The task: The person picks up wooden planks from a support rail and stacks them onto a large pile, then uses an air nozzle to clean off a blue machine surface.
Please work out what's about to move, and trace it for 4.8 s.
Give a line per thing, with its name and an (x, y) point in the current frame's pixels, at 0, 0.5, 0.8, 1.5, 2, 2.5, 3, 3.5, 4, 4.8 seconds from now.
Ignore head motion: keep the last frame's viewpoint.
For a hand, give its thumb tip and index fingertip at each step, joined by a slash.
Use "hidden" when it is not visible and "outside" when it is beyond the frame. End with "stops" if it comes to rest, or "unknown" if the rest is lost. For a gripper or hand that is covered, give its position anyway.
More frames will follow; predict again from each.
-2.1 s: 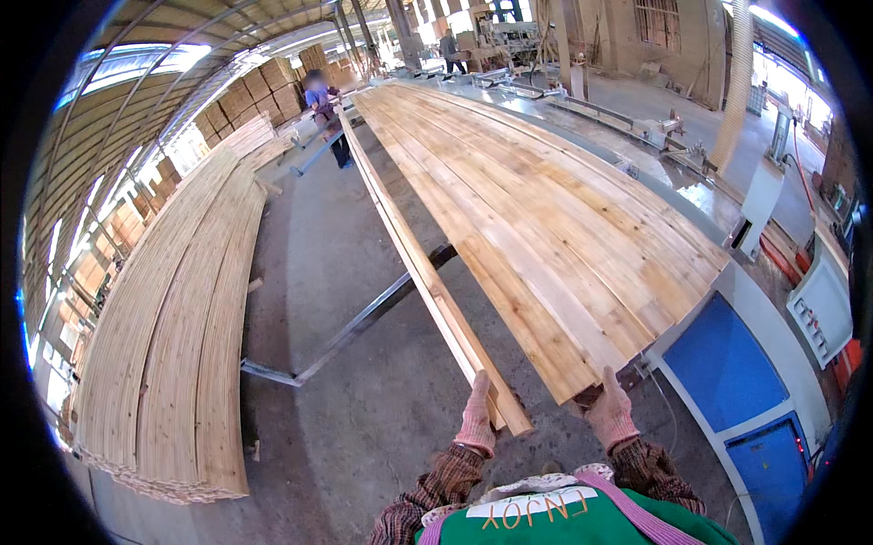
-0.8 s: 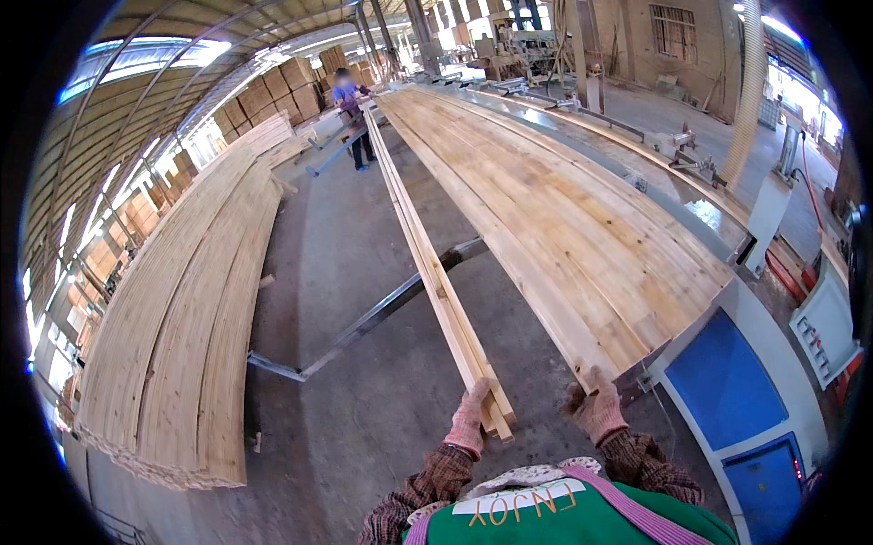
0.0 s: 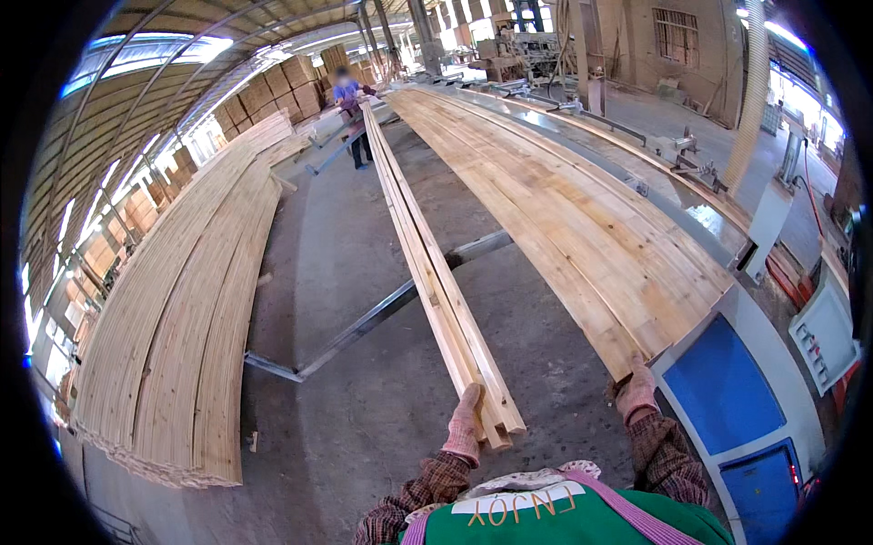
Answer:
bundle of long wooden planks: (435, 286) (448, 291) (444, 281) (402, 275) (347, 295) (211, 347) (153, 367) (126, 373) (122, 379) (128, 380)
left hand: (471, 384)/(484, 386) (469, 383)/(481, 382) (463, 384)/(472, 390) (496, 449)/(436, 427) (436, 455)/(387, 442) (250, 464)/(242, 449) (162, 452)/(168, 443) (125, 445)/(134, 441) (120, 451)/(128, 449) (132, 459)/(142, 458)
right hand: (635, 351)/(624, 357) (546, 412)/(536, 430) (532, 389)/(511, 396) (489, 411)/(460, 422) (429, 423)/(412, 434) (244, 437)/(252, 448) (161, 435)/(168, 438) (125, 432)/(131, 437) (120, 436)/(131, 441) (123, 441)/(136, 448)

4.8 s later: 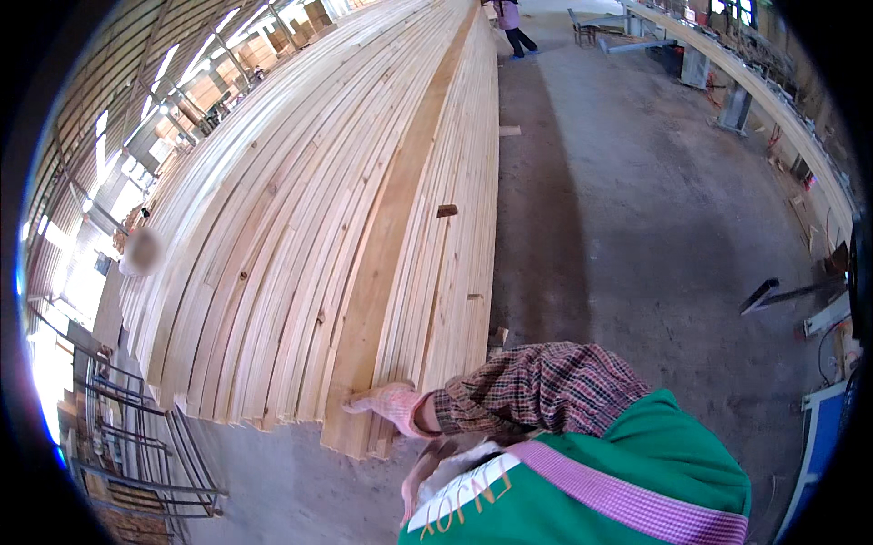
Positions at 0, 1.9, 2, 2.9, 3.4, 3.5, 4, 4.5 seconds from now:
left hand: (378, 456)/(403, 437) (793, 405)/(784, 415) (798, 403)/(787, 414) (850, 350)/(843, 353) unknown
right hand: (342, 406)/(365, 406) (770, 441)/(766, 442) (777, 438)/(773, 439) unknown

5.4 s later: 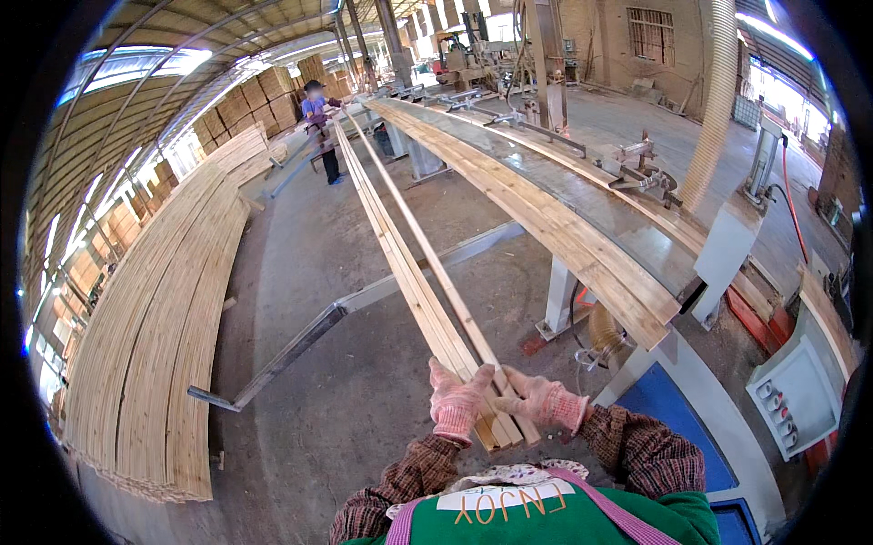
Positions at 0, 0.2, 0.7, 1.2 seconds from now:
bundle of long wooden planks: (409, 279) (409, 280) (407, 277) (416, 300)
single long wooden plank: (529, 221) (529, 221) (504, 222) (464, 258)
right hand: (496, 403)/(503, 368) (491, 399)/(491, 371) (570, 313)/(568, 288) (514, 348)/(521, 330)

